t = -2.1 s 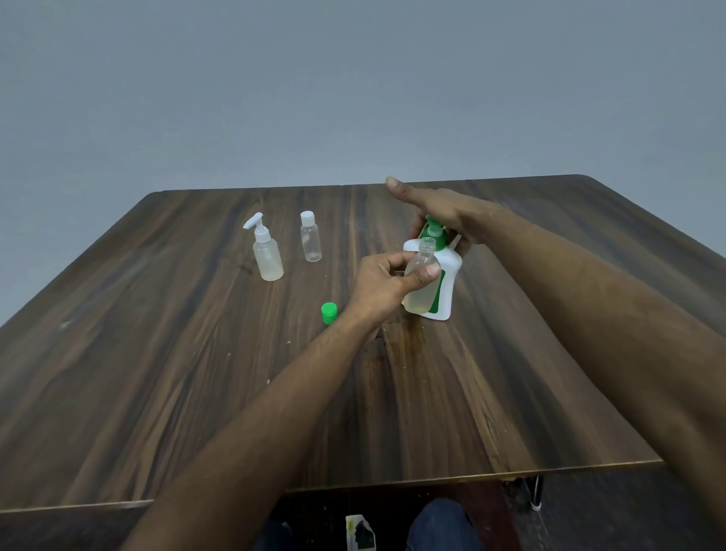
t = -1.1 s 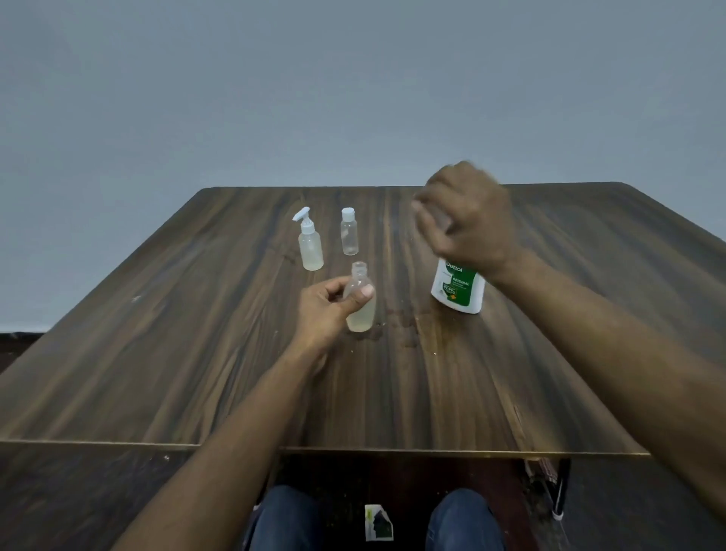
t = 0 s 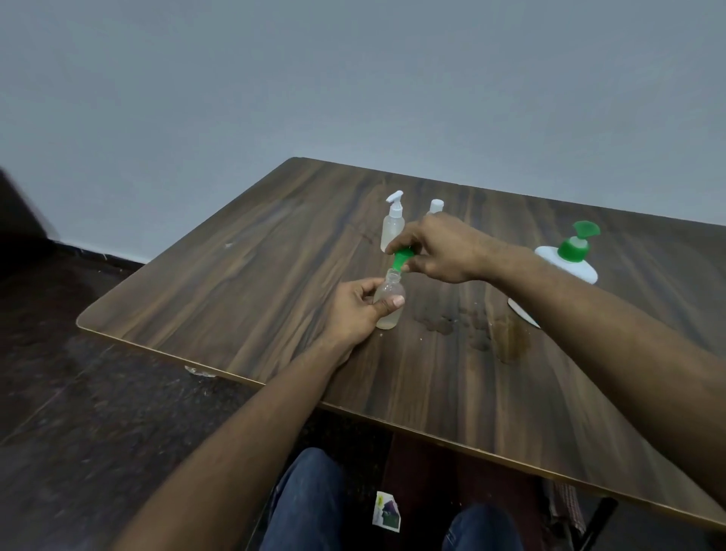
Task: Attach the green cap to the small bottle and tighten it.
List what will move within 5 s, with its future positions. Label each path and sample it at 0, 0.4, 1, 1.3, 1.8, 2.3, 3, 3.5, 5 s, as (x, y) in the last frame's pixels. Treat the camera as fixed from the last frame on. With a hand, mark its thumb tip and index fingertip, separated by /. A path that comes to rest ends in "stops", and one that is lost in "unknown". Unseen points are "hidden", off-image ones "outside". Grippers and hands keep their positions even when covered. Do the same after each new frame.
small oval clear bottle: (389, 302) (389, 305) (388, 308) (388, 307) (390, 308) (390, 308) (389, 308) (389, 309) (418, 238)
green bottle cap: (402, 259) (393, 274) (393, 276) (393, 275) (394, 277) (396, 270) (394, 275) (394, 272) (429, 207)
left hand: (401, 299)/(399, 287) (402, 301)/(400, 290) (402, 305)/(399, 290) (401, 305)/(398, 289) (401, 306)/(400, 289) (400, 305)/(397, 289) (402, 306)/(401, 293) (401, 305)/(395, 290) (387, 283)/(381, 263)
right hand: (402, 263)/(385, 246) (392, 278)/(379, 261) (395, 281)/(387, 272) (384, 283)/(376, 257) (397, 286)/(375, 266) (384, 276)/(409, 274) (379, 290)/(383, 258) (374, 268)/(412, 271) (415, 211)/(433, 213)

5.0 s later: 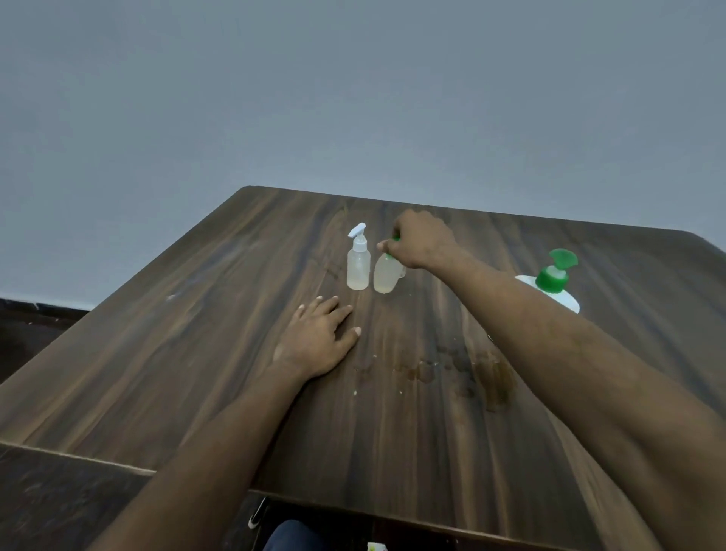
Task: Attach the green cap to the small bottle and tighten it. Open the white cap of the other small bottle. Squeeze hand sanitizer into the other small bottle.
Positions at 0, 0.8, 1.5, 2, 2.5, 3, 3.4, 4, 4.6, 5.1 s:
small slim clear bottle: (401, 258) (401, 258) (430, 237) (444, 357) (443, 367) (453, 372) (452, 373) (443, 359) (487, 347) (539, 303)
white bottle cap: (403, 237) (403, 237) hidden hidden (467, 353) (473, 361) (473, 363) (534, 388) (551, 407) (551, 407)
left hand: (357, 325)/(349, 302) (358, 325)/(350, 302) (356, 324)/(349, 308) (466, 360)/(442, 360) (458, 383)/(448, 354) (469, 390)/(459, 355) (464, 388)/(458, 357) (456, 374)/(454, 346) (503, 346)/(494, 320) (556, 309)/(532, 284)
right hand: (380, 243)/(400, 244) (418, 224)/(405, 205) (446, 233)/(444, 215) (426, 322)/(467, 335) (459, 355)/(453, 324) (459, 344)/(491, 351) (452, 357)/(481, 356) (522, 400)/(517, 387) (593, 317)/(609, 346) (531, 236)/(523, 267)

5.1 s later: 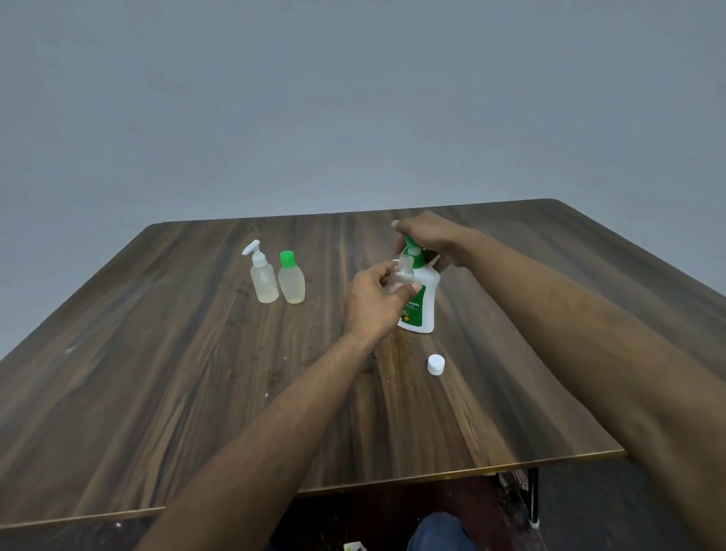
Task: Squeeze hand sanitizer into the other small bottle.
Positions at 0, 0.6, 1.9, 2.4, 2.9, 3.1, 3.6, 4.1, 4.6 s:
right hand: (393, 225)/(397, 253) (404, 245)/(402, 265) (391, 236)/(404, 261) (385, 234)/(402, 263) (381, 229)/(401, 262) stops

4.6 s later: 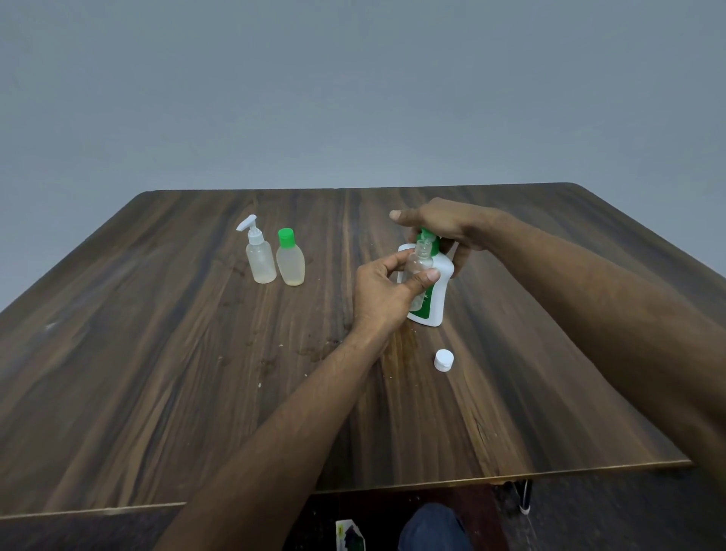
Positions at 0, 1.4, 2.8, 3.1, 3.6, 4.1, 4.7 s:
right hand: (388, 214)/(411, 249) (381, 202)/(410, 243) stops

